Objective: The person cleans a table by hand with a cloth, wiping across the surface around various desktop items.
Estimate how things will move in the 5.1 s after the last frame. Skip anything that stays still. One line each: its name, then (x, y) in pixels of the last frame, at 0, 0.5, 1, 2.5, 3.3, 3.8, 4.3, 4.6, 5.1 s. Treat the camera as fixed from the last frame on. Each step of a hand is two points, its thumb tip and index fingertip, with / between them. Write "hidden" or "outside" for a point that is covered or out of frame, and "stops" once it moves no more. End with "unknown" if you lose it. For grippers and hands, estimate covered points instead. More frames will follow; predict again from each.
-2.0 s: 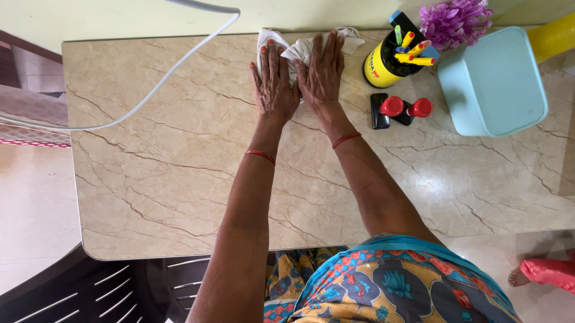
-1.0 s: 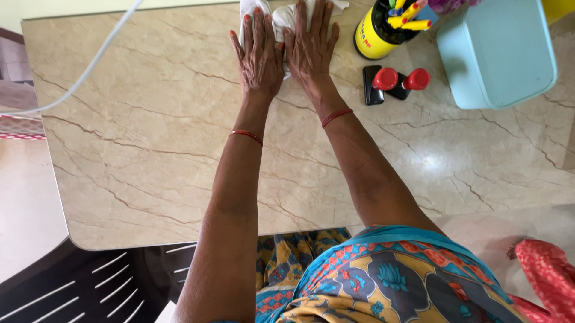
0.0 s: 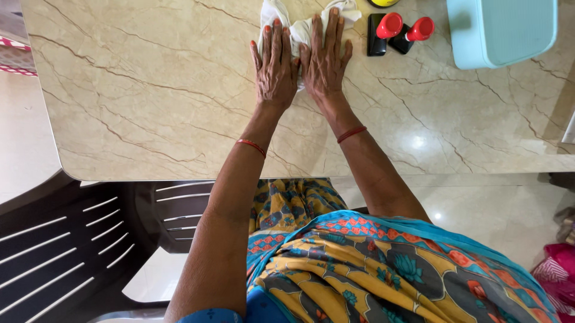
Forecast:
white cloth: (301, 29) (306, 120) (275, 112) outside outside outside outside outside outside
left hand: (295, 60)/(284, 30) (305, 146)/(291, 118) (274, 140)/(258, 111) outside outside outside outside outside (81, 12)/(42, 5)
right hand: (304, 45)/(319, 16) (307, 134)/(320, 107) (276, 126)/(285, 96) outside outside outside outside outside outside

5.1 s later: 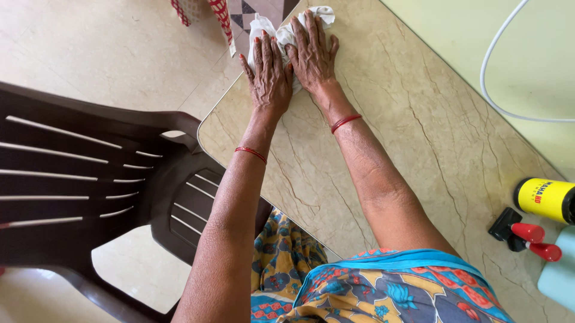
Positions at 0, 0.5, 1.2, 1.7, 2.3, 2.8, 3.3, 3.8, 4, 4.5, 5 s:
white cloth: (285, 38) (262, 91) (225, 158) (258, 183) (313, 71) (342, 20) (343, 46) (320, 110) (308, 147) (307, 215) (329, 206)
left hand: (288, 65)/(271, 39) (268, 119)/(250, 95) (238, 183)/(214, 165) (266, 208)/(247, 187) (316, 98)/(302, 70) (341, 46)/(330, 16) (342, 53)/(336, 32) (319, 137)/(307, 110) (309, 174)/(298, 147) (309, 245)/(297, 219) (326, 237)/(320, 206)
right hand: (291, 47)/(296, 18) (268, 100)/(271, 72) (234, 165)/(230, 139) (264, 193)/(265, 167) (315, 81)/(326, 55) (344, 28)/(360, 5) (351, 43)/(356, 31) (321, 120)/(336, 99) (308, 157)/(323, 134) (308, 228)/(320, 204) (327, 220)/(342, 197)

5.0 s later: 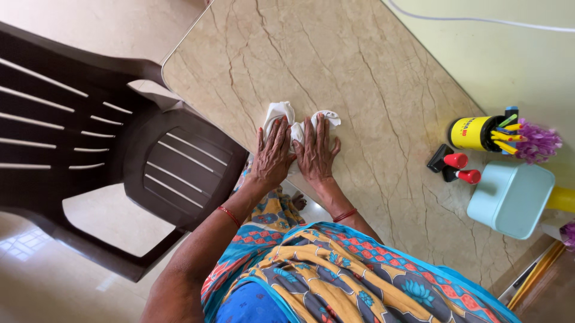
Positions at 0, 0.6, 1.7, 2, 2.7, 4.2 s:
white cloth: (297, 128) (334, 49) outside (359, 6) (321, 110) (413, 61)
left hand: (296, 157)/(289, 127) (329, 74)/(325, 42) (356, 9)/outside (351, 26)/outside (313, 134)/(314, 103) (400, 76)/(409, 50)
right hand: (296, 142)/(309, 119) (331, 60)/(349, 40) (360, 1)/outside (359, 17)/(374, 3) (318, 120)/(335, 105) (407, 69)/(430, 61)

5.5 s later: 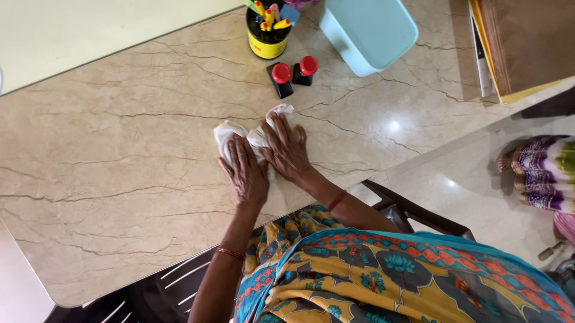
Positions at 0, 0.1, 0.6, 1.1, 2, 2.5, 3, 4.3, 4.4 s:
white cloth: (254, 137) (274, 141) (324, 105) (383, 121) (393, 140) (315, 156) (311, 100) (189, 33) (189, 27)
left hand: (266, 159)/(244, 139) (285, 163)/(264, 142) (334, 130)/(316, 108) (384, 148)/(373, 123) (390, 166)/(385, 138) (321, 185)/(306, 160) (321, 130)/(303, 103) (204, 61)/(181, 37) (202, 55)/(179, 30)
right hand: (262, 149)/(265, 122) (282, 153)/(285, 128) (333, 114)/(334, 90) (387, 132)/(395, 111) (392, 150)/(410, 132) (318, 169)/(324, 143) (313, 112)/(318, 85) (190, 42)/(193, 11) (188, 34)/(193, 4)

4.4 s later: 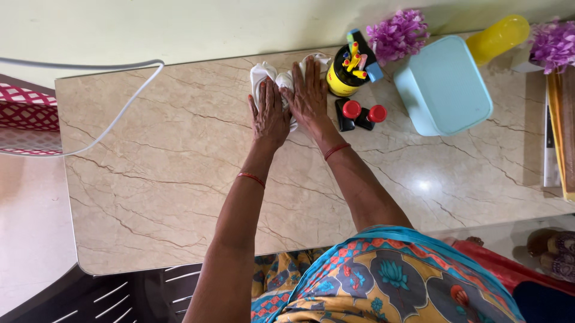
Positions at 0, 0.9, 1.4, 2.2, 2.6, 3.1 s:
white cloth: (285, 83) (285, 141) (297, 237) (309, 236) (314, 230) (319, 217)
left hand: (288, 110)/(275, 83) (290, 169)/(274, 145) (301, 258)/(284, 233) (309, 260)/(291, 233) (316, 250)/(300, 226) (318, 242)/(305, 217)
right hand: (282, 89)/(297, 63) (285, 152)/(298, 126) (317, 299)/(335, 274) outside outside outside

